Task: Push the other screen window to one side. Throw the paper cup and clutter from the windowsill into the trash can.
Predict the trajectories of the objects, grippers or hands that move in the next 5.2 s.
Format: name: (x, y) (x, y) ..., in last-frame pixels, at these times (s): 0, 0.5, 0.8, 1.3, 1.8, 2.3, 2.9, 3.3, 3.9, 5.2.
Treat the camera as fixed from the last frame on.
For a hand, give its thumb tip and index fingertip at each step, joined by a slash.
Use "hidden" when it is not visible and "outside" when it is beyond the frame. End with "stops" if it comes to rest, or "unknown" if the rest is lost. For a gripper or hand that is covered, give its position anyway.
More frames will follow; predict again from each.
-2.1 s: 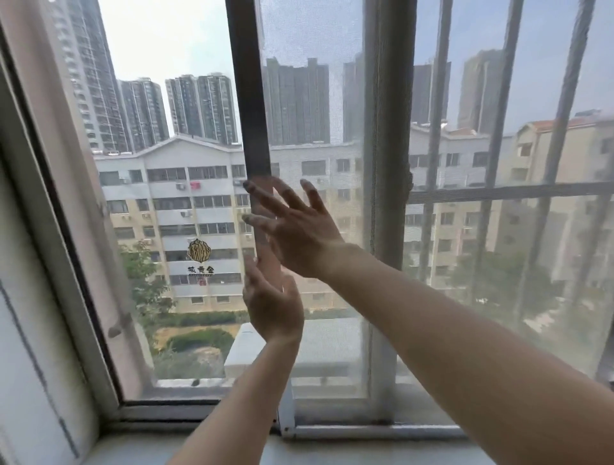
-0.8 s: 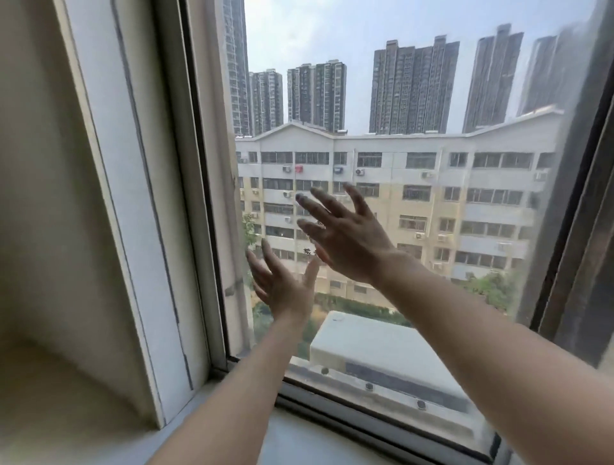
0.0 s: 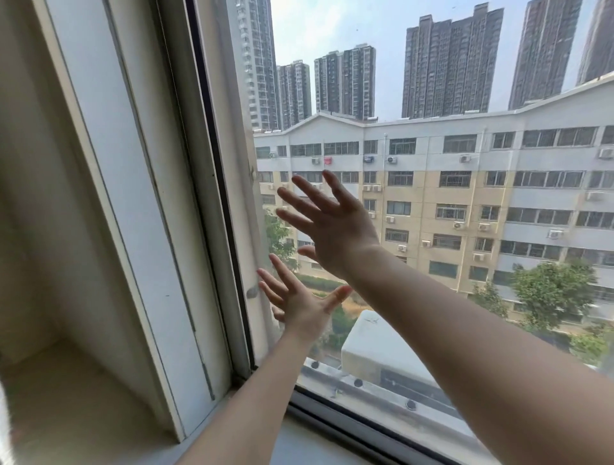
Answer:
sliding glass window with sticker: (403, 201) (454, 210) (412, 191) (400, 179) (532, 172) outside outside outside outside outside
left hand: (357, 285)/(273, 252) (374, 286)/(302, 263) (284, 262)/(255, 250) (291, 262)/(253, 238) (357, 289)/(320, 251) (523, 333)/(434, 275) outside outside outside unknown
right hand: (289, 247)/(270, 201) (337, 239)/(332, 215) (254, 196)/(215, 160) (239, 200)/(235, 185) (314, 207)/(316, 193) (454, 206)/(452, 205) outside outside outside unknown

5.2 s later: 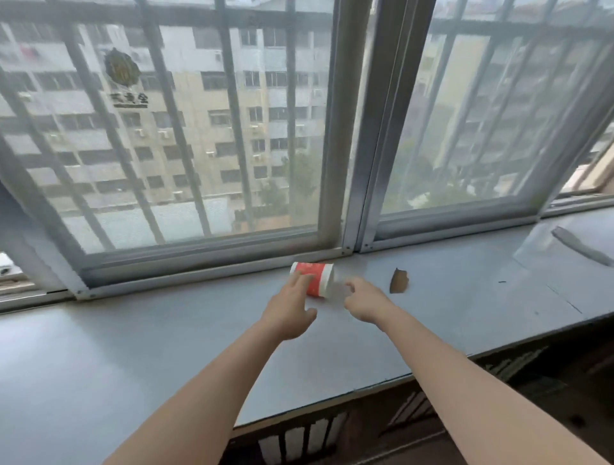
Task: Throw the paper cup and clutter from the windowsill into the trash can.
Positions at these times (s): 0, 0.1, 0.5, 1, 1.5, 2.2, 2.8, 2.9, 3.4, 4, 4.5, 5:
red and white paper cup: (313, 279) (313, 279) (324, 289) (291, 289) (80, 411) outside outside (459, 445) stops
brown cardboard scrap: (399, 281) (399, 281) (401, 278) (365, 272) (95, 367) outside outside outside outside outside outside hidden
left hand: (313, 307)/(311, 271) (312, 304)/(317, 265) (333, 300)/(329, 267) (306, 285)/(283, 268) (100, 407)/(55, 385) outside outside outside outside outside outside outside
right hand: (348, 299)/(343, 283) (349, 300)/(340, 282) (403, 279)/(413, 277) (372, 273)/(369, 265) (120, 358)/(112, 366) outside outside outside outside outside outside outside

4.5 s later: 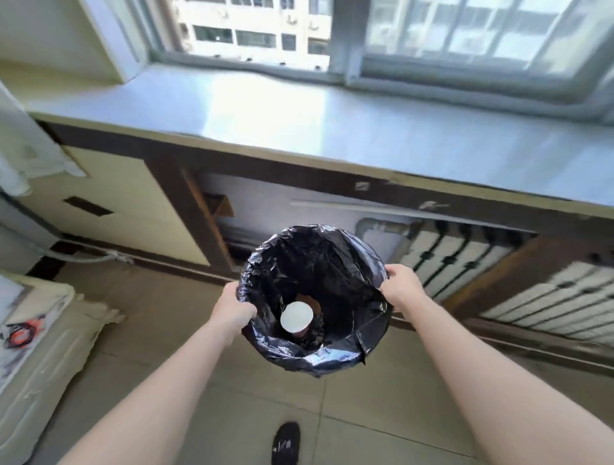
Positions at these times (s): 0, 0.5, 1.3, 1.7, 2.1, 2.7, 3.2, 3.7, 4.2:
trash can with black liner: (315, 299) (544, 338) outside outside outside outside outside outside outside
left hand: (249, 312)/(248, 289) (444, 302)/(439, 283) outside outside outside outside outside outside (604, 391)/(585, 375)
right hand: (381, 284)/(372, 276) outside outside outside outside outside outside outside outside

